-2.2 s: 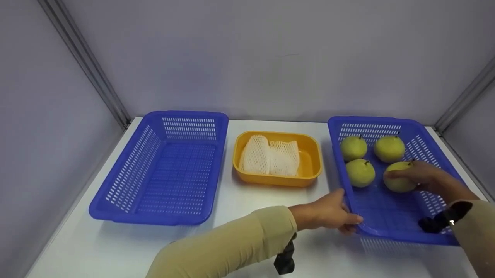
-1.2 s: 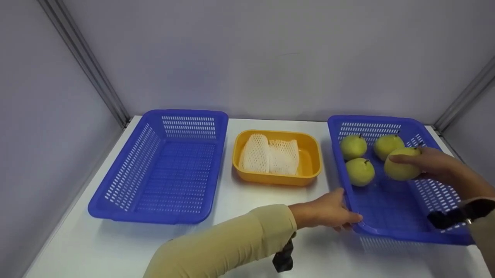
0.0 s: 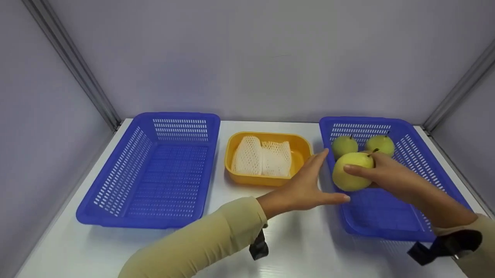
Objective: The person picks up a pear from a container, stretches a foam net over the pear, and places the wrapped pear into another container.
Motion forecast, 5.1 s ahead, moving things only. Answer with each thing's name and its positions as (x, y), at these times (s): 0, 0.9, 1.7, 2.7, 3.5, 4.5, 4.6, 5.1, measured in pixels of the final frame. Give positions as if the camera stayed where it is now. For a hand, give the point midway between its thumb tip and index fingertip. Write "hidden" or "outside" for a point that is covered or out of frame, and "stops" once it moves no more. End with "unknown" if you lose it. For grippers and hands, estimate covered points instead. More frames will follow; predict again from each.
yellow-green pear: (353, 171) (327, 174) (302, 202) (277, 229) (276, 217) (275, 211) stops
left hand: (337, 170) (326, 169) (305, 200) (280, 227) (275, 214) (259, 187) (255, 185) (253, 178)
right hand: (348, 163) (332, 165) (307, 193) (281, 220) (280, 210) (279, 204) (279, 204) (285, 200)

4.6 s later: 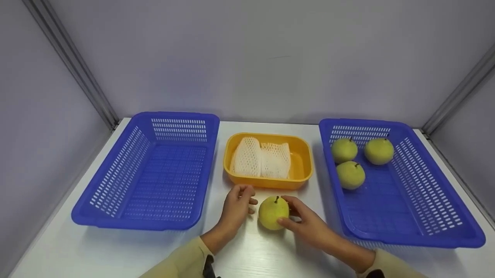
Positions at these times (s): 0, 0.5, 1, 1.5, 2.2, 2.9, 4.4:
white foam net sleeve: (275, 160) (275, 160) (275, 160) (275, 160) (270, 160) (274, 162) (277, 147)
left hand: (254, 186) (252, 180) (252, 178) (252, 179) (252, 178) (252, 179) (259, 162)
right hand: (278, 206) (283, 203) (287, 176) (283, 161) (279, 170) (288, 156) (294, 146)

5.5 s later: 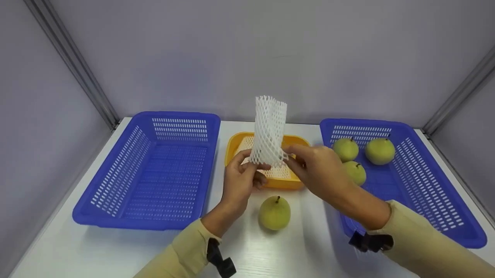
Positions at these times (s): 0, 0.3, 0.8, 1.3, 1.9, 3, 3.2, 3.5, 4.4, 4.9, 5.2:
white foam net sleeve: (269, 132) (271, 137) (261, 155) (272, 174) (277, 201) (274, 207) (275, 205) (275, 205) (275, 209) stops
left hand: (261, 156) (259, 157) (257, 157) (263, 173) (265, 196) (259, 203) (262, 202) (271, 203) stops
right hand: (285, 156) (287, 161) (293, 161) (294, 175) (291, 197) (293, 207) (293, 203) (286, 204) (282, 211) (284, 205) (280, 205)

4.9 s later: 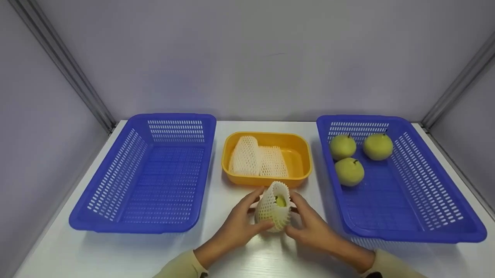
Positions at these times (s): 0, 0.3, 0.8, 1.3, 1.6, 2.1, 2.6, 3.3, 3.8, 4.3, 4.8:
yellow-green pear: (273, 215) (273, 214) (273, 215) (273, 210) (274, 204) (275, 201) (274, 200) (275, 198) (275, 199) (273, 197) (272, 195)
white foam net sleeve: (273, 208) (273, 209) (273, 212) (273, 207) (274, 203) (275, 202) (274, 200) (275, 198) (275, 199) (273, 196) (272, 195)
left hand: (270, 202) (271, 204) (270, 210) (270, 206) (271, 199) (272, 195) (270, 194) (261, 191) (264, 193) (260, 191) (260, 190)
right hand: (282, 204) (278, 204) (279, 208) (279, 204) (282, 199) (285, 195) (284, 194) (289, 194) (286, 194) (288, 192) (286, 189)

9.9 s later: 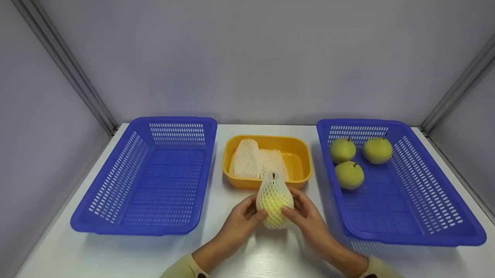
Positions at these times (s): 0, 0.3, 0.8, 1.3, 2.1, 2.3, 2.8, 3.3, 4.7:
yellow-green pear: (275, 204) (277, 209) (275, 207) (268, 206) (239, 194) (221, 181) (183, 157) (164, 139) (181, 135)
white foam net sleeve: (275, 202) (277, 208) (275, 205) (268, 204) (239, 191) (220, 179) (181, 155) (161, 137) (182, 131)
left hand: (267, 197) (271, 203) (269, 202) (269, 203) (240, 188) (220, 176) (181, 154) (165, 136) (182, 137)
right hand: (282, 195) (283, 204) (282, 201) (284, 193) (265, 199) (251, 206) (214, 221) (198, 224) (196, 223)

